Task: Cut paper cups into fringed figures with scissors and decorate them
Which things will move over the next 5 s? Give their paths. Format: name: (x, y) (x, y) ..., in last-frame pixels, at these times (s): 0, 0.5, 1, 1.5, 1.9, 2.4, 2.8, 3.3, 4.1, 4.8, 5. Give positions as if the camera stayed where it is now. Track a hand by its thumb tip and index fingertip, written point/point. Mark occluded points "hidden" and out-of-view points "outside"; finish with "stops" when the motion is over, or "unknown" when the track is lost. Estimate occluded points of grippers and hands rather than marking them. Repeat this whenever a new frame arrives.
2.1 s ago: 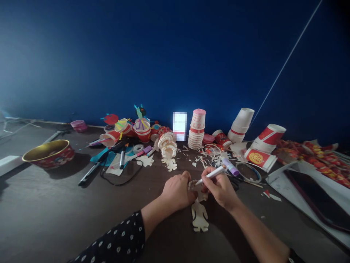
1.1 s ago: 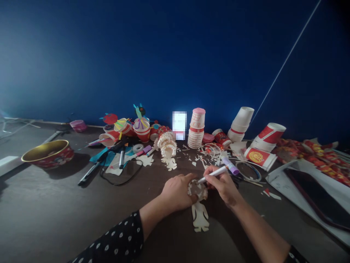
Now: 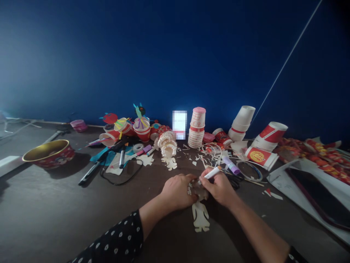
right hand: (200, 177)/(203, 183) (200, 178)/(202, 183) (200, 179)/(202, 183) (201, 179)/(203, 183) (203, 177)/(204, 181) (203, 176)/(204, 181) (201, 176)/(203, 182) (200, 177)/(201, 183) (206, 172)/(208, 177) (203, 175)/(206, 180) (202, 175)/(206, 180)

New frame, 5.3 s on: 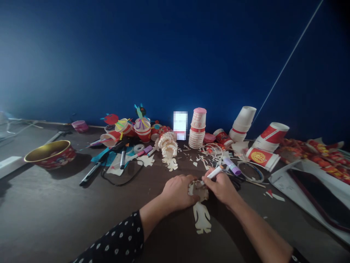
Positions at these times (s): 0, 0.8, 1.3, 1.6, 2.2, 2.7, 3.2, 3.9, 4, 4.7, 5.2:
right hand: (203, 177)/(206, 181) (202, 177)/(205, 182) (206, 171)/(210, 177) (209, 170)/(212, 175) (203, 177)/(206, 181) (204, 176)/(208, 181) (209, 174)/(211, 179) (207, 177)/(209, 181) stops

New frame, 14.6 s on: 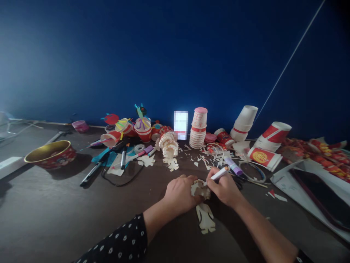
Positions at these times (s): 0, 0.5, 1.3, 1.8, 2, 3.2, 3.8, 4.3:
white marker pen: (216, 175) (226, 171) (219, 175) (213, 178) (212, 178) (217, 175) (228, 170) (221, 171)
left hand: (203, 198)/(199, 181) (200, 184)/(194, 174) (198, 199)/(197, 179) stops
right hand: (208, 179)/(210, 184) (218, 169)/(220, 176) (210, 177)/(213, 180) (205, 181)/(206, 185) (204, 182)/(205, 186) (208, 177)/(210, 181) (222, 167)/(226, 172) (214, 169)/(218, 174)

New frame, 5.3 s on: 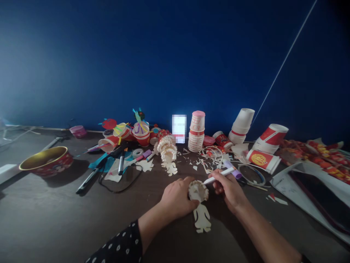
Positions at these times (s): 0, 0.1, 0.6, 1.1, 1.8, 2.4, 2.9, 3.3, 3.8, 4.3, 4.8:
left hand: (196, 203)/(195, 181) (196, 199)/(195, 178) (194, 191)/(192, 177) (196, 197)/(192, 180) (195, 198)/(192, 182) (192, 180)/(189, 177) (193, 196)/(196, 178) (194, 199)/(197, 181) stops
right hand: (211, 172)/(211, 178) (213, 171)/(212, 177) (215, 171)/(213, 176) (212, 174)/(212, 178) (210, 175)/(210, 180) (209, 174)/(210, 181) (208, 176)/(209, 182) (207, 178)/(208, 183) stops

